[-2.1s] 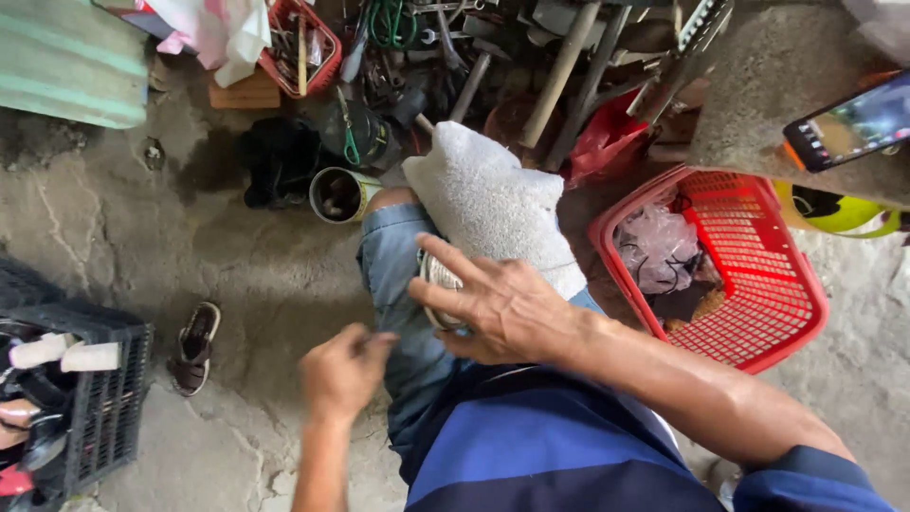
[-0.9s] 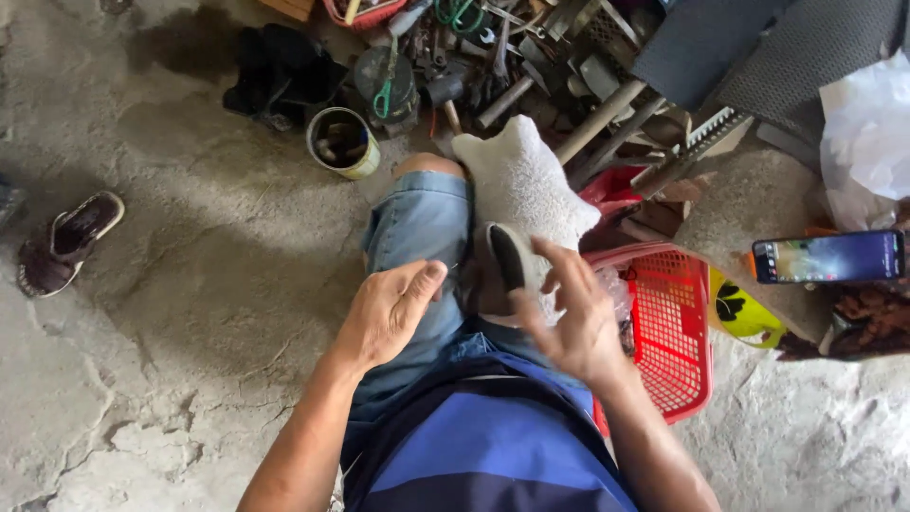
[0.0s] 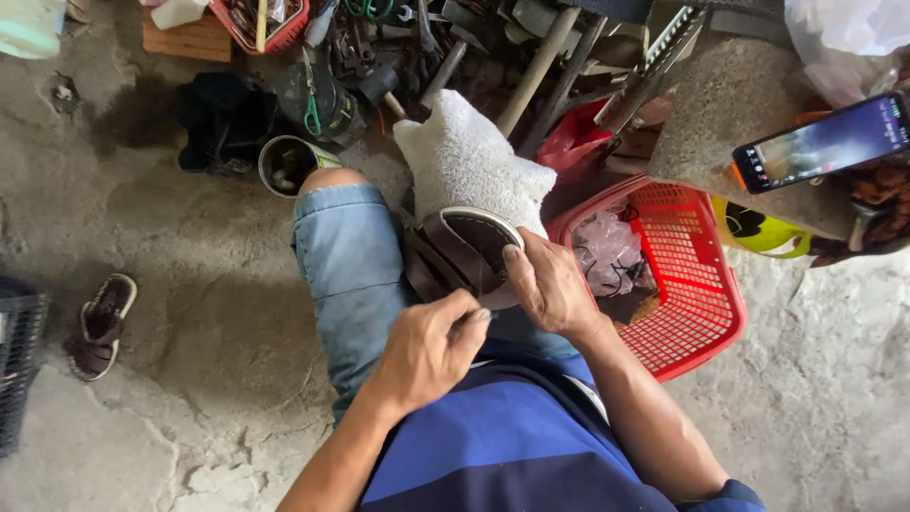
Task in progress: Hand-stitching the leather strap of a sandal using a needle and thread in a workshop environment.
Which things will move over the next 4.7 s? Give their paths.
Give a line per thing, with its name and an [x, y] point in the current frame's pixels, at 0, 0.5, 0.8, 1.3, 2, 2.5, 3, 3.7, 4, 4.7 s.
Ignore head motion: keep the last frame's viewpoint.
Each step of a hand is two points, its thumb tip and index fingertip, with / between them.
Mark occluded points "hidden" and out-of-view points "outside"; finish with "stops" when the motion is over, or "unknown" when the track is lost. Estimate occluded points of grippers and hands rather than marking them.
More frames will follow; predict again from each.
stitching awl needle: [469, 313] [463, 274] [473, 271] [466, 263] [460, 287] [266, 369] [472, 293] [480, 293] [487, 295] [496, 286]
left hand: [484, 315]/[476, 329] [445, 252]/[451, 243] [450, 250]/[459, 245] [447, 253]/[466, 241] [451, 315]/[455, 336] [292, 348]/[286, 326] [468, 279]/[470, 276] [473, 282]/[475, 288] [478, 283]/[479, 290] [489, 272]/[489, 279]
right hand: [511, 251]/[512, 266] [513, 251]/[514, 263] [511, 254]/[514, 265] [508, 258]/[512, 266] [507, 264]/[512, 262] [592, 232]/[606, 249] [583, 230]/[595, 213] [619, 222]/[617, 262] [506, 287]/[504, 257] [523, 279]/[541, 294]

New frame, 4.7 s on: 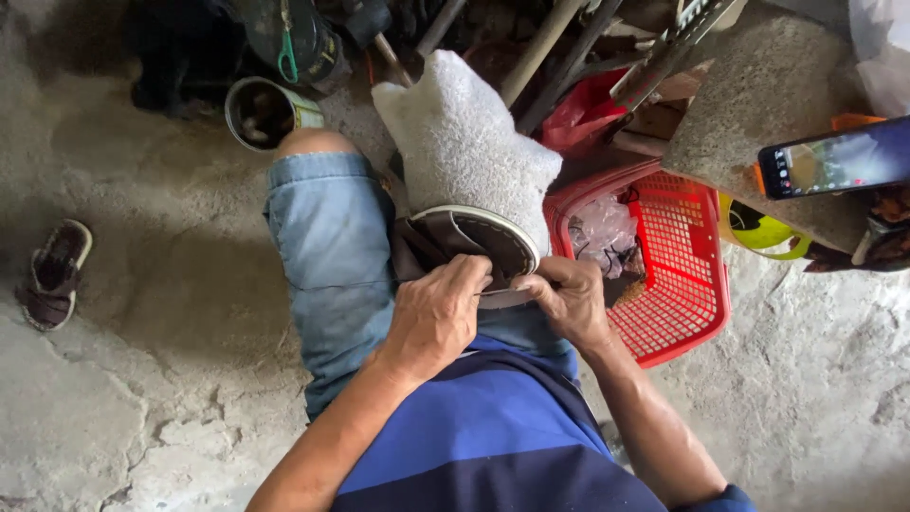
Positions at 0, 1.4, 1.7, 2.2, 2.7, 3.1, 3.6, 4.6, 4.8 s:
brown leather sandal: [469, 249] [423, 397] [487, 319] [577, 313] [599, 290] [617, 334] [587, 314] [580, 289] [580, 291]
stitching awl needle: [492, 292] [272, 426] [328, 400] [415, 421] [441, 296] [453, 310] [486, 312] [485, 254] [484, 256]
left hand: [486, 276]/[486, 282] [349, 409]/[306, 419] [386, 378]/[358, 386] [478, 408]/[464, 392] [439, 341]/[440, 278] [418, 372]/[435, 320] [443, 374]/[471, 322] [465, 305]/[483, 254] [465, 309]/[484, 258]
right hand: [521, 280]/[537, 295] [470, 383]/[437, 299] [492, 382]/[476, 340] [565, 346]/[569, 329] [631, 311]/[601, 310] [584, 350]/[586, 327] [570, 338]/[568, 315] [560, 310]/[559, 308] [583, 303]/[569, 294]

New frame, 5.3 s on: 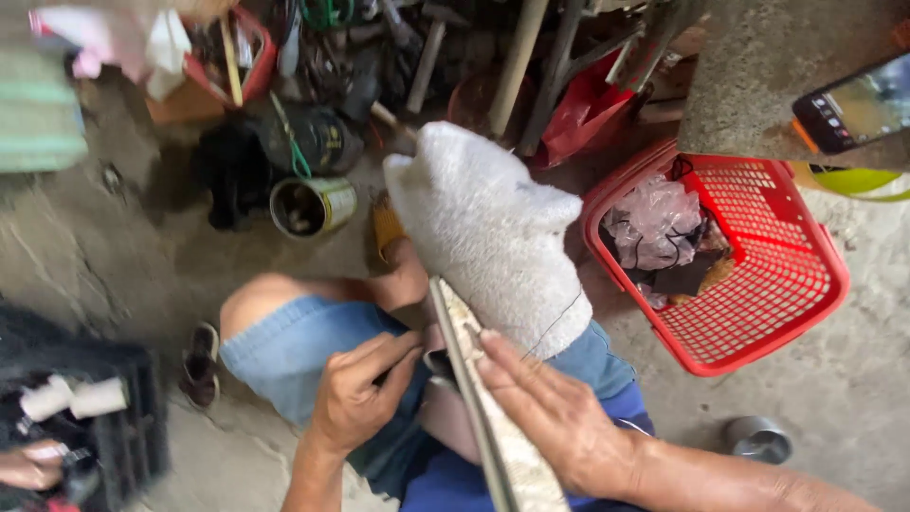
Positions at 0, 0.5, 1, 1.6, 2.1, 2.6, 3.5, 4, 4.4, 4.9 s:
brown leather sandal: [476, 398] [469, 389] [467, 391] [396, 460] [367, 501] [374, 446] [403, 391] [427, 351] [417, 356] [436, 328]
left hand: [416, 354]/[420, 340] [412, 329]/[423, 321] [428, 354]/[431, 330] [358, 389]/[352, 389] [344, 434]/[330, 431] [364, 364]/[371, 350] [388, 324]/[388, 331] [383, 308]/[391, 305] [373, 321]/[376, 328] [372, 308]/[390, 326]
right hand: [511, 417]/[488, 367] [509, 410]/[475, 359] [492, 409]/[468, 369] [439, 445]/[416, 409] [355, 442]/[292, 418] [448, 382]/[439, 379] [468, 290]/[437, 249] [471, 280]/[407, 256] [459, 285]/[402, 273] [473, 264]/[415, 247]

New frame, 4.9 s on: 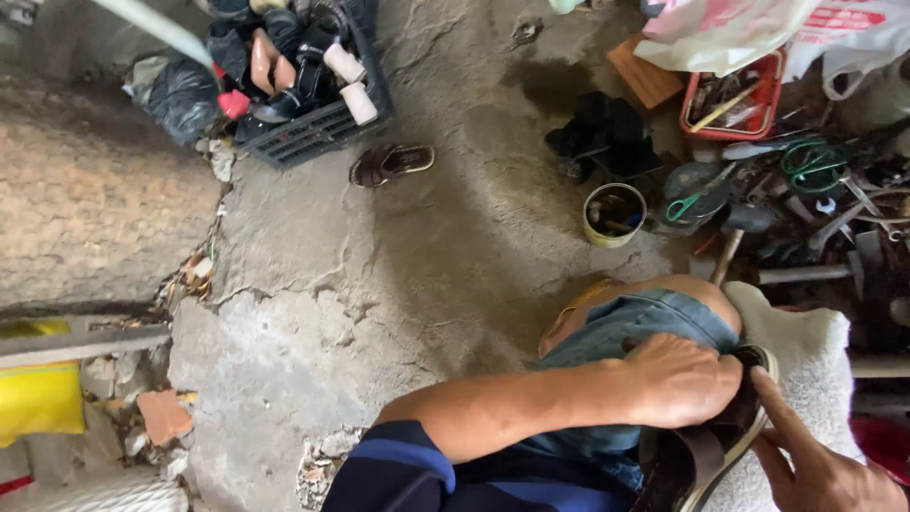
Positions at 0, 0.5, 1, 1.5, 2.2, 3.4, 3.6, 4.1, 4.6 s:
brown leather sandal: [711, 434] [705, 436] [686, 463] [682, 465] [696, 455] [736, 498] outside stops
left hand: [716, 375]/[701, 394] [715, 389]/[666, 391] [708, 377]/[690, 378] [620, 383]/[560, 357] [673, 366]/[608, 370] [724, 425]/[729, 388] [749, 445]/[763, 410] [725, 417]/[728, 419] [755, 434]/[761, 418]
right hand: [760, 434]/[759, 378] [758, 434]/[755, 369] [736, 431]/[739, 369] [745, 437]/[739, 383] [808, 509]/[831, 484] outside outside outside/[758, 486] [757, 509]/[798, 471]

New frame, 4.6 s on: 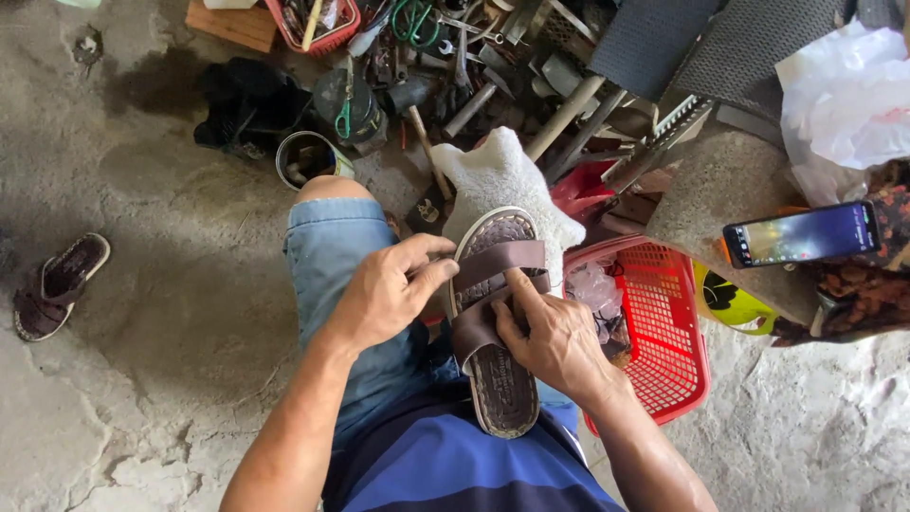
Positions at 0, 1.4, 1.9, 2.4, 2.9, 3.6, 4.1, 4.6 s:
brown leather sandal: [496, 320] [492, 321] [493, 306] [470, 303] [449, 325] stops
stitching awl needle: hidden hidden [448, 312] hidden hidden [238, 293] [421, 292] [407, 300]
left hand: [452, 263]/[455, 246] [428, 271]/[442, 263] [479, 317]/[489, 314] [386, 305]/[402, 315] [289, 294]/[300, 346] [274, 273]/[293, 309] [402, 294]/[400, 269] [394, 299]/[402, 293]
right hand: [505, 308]/[503, 260] [499, 318]/[494, 302] [412, 504]/[405, 470] [486, 353]/[508, 270] [466, 286]/[459, 237] [628, 263]/[626, 278] [526, 248]/[530, 220] [458, 262]/[465, 269]

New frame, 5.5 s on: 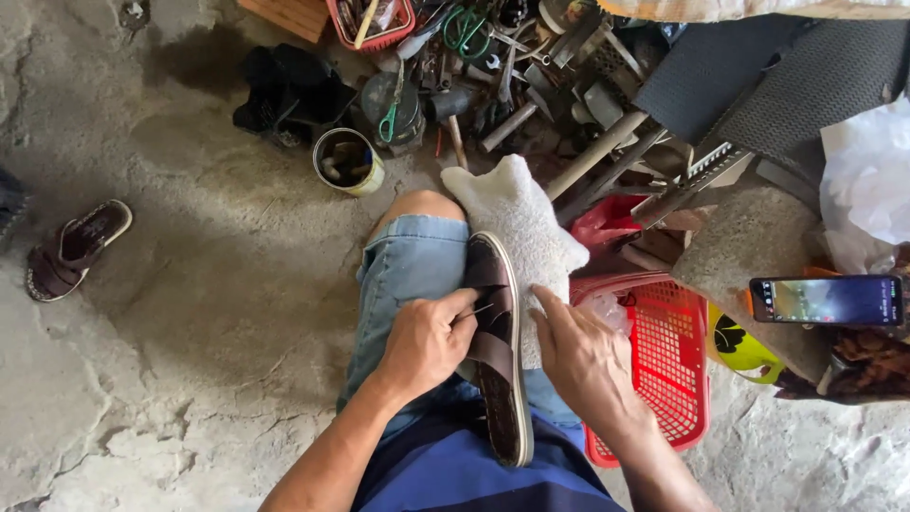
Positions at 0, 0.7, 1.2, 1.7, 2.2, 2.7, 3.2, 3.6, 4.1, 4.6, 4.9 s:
brown leather sandal: [496, 344] [547, 343] [589, 325] [577, 341] [573, 322] [573, 326] [574, 327] [578, 327] [528, 375] [527, 358] [519, 347]
stitching awl needle: [476, 309] [498, 297] [524, 304] [553, 311] [546, 298] [546, 296] [545, 295] [545, 293] hidden hidden hidden
left hand: [467, 313]/[479, 305] [502, 306]/[519, 305] [409, 313]/[404, 268] [521, 350]/[544, 317] [520, 340]/[539, 300] [524, 339]/[539, 299] [521, 342]/[540, 302] [525, 333]/[538, 299] [466, 313]/[493, 294] [465, 306]/[459, 317] [482, 302]/[482, 315]
right hand: [535, 317]/[532, 290] [531, 402]/[588, 336] [616, 357]/[612, 340] [593, 367]/[595, 347] [609, 340]/[587, 339] [607, 343]/[589, 334] [606, 344]/[586, 332] [602, 350]/[597, 324] [541, 399]/[561, 316] [566, 373]/[552, 316] [555, 361]/[538, 308]

